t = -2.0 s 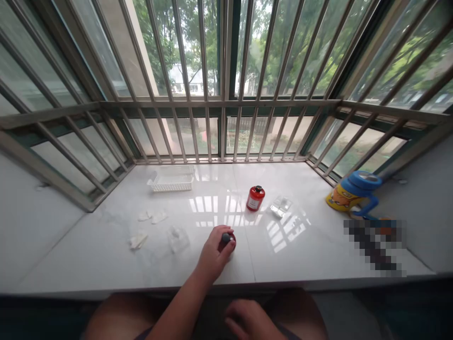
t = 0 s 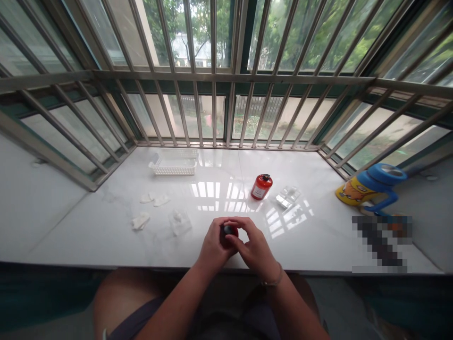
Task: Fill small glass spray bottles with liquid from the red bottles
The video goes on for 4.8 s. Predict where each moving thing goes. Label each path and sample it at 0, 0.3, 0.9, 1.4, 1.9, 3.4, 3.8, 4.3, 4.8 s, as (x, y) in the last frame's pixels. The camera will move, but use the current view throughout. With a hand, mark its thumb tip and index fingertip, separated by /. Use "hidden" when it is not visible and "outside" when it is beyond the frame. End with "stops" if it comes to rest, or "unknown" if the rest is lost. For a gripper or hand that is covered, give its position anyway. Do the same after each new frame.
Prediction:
red bottle: (228, 236) (228, 236) (228, 235) (229, 236) (229, 235) (247, 213) stops
black screw cap: (226, 230) (227, 230) (228, 229) (264, 220) (287, 215) (293, 223) stops
square clear glass bottle: (181, 224) (181, 224) (181, 224) (181, 224) (181, 224) (212, 231) stops
white spray pump top: (178, 217) (178, 217) (178, 217) (178, 217) (178, 217) (208, 222) stops
left hand: (239, 243)/(229, 221) (237, 243)/(230, 221) (239, 243)/(228, 220) (238, 242)/(229, 220) (245, 257)/(229, 219) (216, 223)/(214, 218) (220, 226)/(215, 220) (218, 223)/(216, 223) (215, 224)/(216, 219)
right hand: (232, 235)/(230, 220) (233, 235)/(226, 223) (224, 236)/(223, 224) (253, 209)/(252, 223) (282, 212)/(284, 219) (237, 216)/(251, 201) stops

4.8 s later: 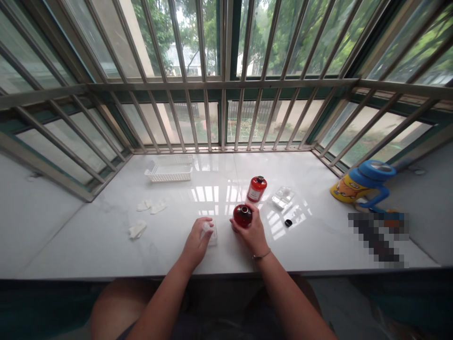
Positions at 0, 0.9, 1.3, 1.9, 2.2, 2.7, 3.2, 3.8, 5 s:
white spray pump top: (206, 227) (206, 226) (205, 226) (207, 223) (207, 221) (194, 213) (182, 209) (162, 205) (155, 207)
left hand: (211, 229)/(213, 223) (214, 230)/(207, 221) (215, 230)/(207, 219) (218, 233)/(212, 218) (212, 226)/(212, 222) (198, 214)/(197, 210) (188, 215)/(182, 207) (160, 206)/(162, 198) (213, 247)/(205, 227)

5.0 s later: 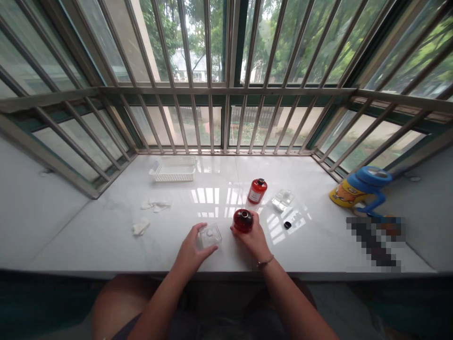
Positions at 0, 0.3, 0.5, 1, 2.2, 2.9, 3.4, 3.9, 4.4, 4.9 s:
red bottle: (243, 222) (242, 231) (242, 235) (242, 234) (240, 237) stops
square clear glass bottle: (210, 237) (205, 240) (208, 241) (210, 240) (211, 252) (212, 254) stops
left hand: (214, 245)/(206, 226) (210, 250)/(197, 228) (212, 253)/(202, 231) (212, 252)/(203, 226) (216, 265)/(208, 234) (219, 267)/(210, 236) (221, 269)/(210, 237) stops
right hand: (232, 228)/(246, 213) (236, 238)/(242, 219) (238, 247)/(240, 219) (231, 244)/(247, 222) (249, 242)/(234, 222) (248, 239)/(234, 223) (251, 237)/(233, 222) (248, 238)/(231, 224) stops

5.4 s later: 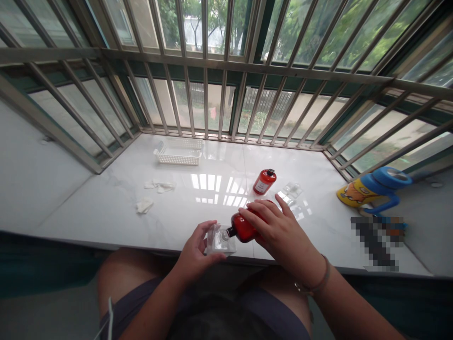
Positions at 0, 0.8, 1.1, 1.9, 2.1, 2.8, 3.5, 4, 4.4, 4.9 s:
red bottle: (248, 224) (250, 222) (251, 222) (252, 221) (252, 221) (253, 219) stops

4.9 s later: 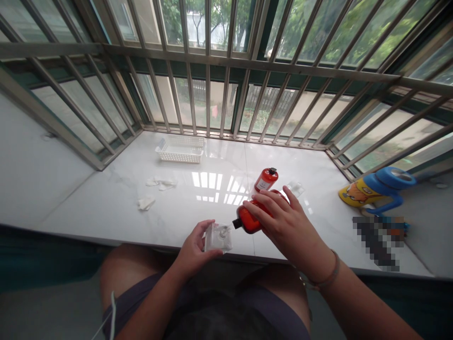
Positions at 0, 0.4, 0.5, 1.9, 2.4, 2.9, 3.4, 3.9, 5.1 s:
red bottle: (256, 214) (256, 213) (256, 213) (259, 206) (259, 206) (258, 207) (258, 207) (257, 206) (261, 195)
square clear glass bottle: (218, 239) (218, 238) (218, 238) (222, 234) (222, 234) (223, 234) (222, 234) (224, 232) (232, 228)
left hand: (221, 251)/(214, 223) (222, 252)/(214, 223) (222, 252)/(214, 223) (226, 248)/(216, 217) (226, 248)/(217, 218) (225, 248)/(217, 218) (226, 248)/(218, 218) (228, 247)/(219, 217) (234, 243)/(225, 212)
right hand: (263, 217)/(245, 205) (263, 216)/(246, 205) (263, 216)/(246, 204) (267, 211)/(244, 201) (267, 211)/(243, 202) (263, 212)/(240, 204) (260, 211)/(239, 204) (257, 213)/(237, 207) (260, 208)/(238, 203)

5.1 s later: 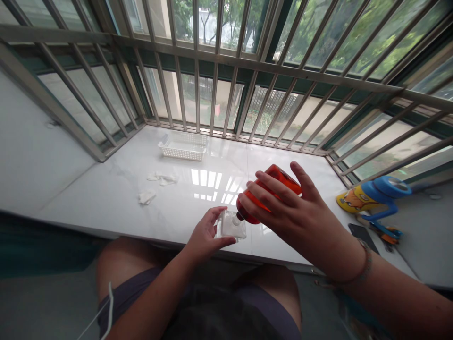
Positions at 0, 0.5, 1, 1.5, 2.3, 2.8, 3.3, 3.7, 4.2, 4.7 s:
red bottle: (265, 195) (267, 193) (261, 201) (249, 219) (247, 220) (247, 220) (250, 218) (251, 222) (249, 229) (248, 230)
black screw cap: hidden hidden hidden (292, 218) (292, 218) (291, 219) (269, 221) (260, 219) (253, 223) (253, 224)
square clear glass bottle: (233, 226) (233, 225) (229, 227) (218, 228) (208, 216) stops
left hand: (235, 241)/(226, 210) (235, 241)/(226, 210) (231, 241)/(223, 211) (219, 239)/(210, 217) (207, 223)/(200, 205) (211, 222)/(201, 197) (262, 238)/(257, 201) (256, 233)/(259, 215) (253, 239)/(256, 221) (256, 240)/(255, 219)
right hand: (264, 207)/(243, 200) (265, 206)/(242, 200) (266, 207)/(246, 196) (244, 229)/(253, 208) (278, 225)/(276, 217) (289, 219)/(290, 215) (269, 226)/(264, 214) (262, 227)/(261, 215) (255, 230)/(257, 218) (257, 235)/(262, 222)

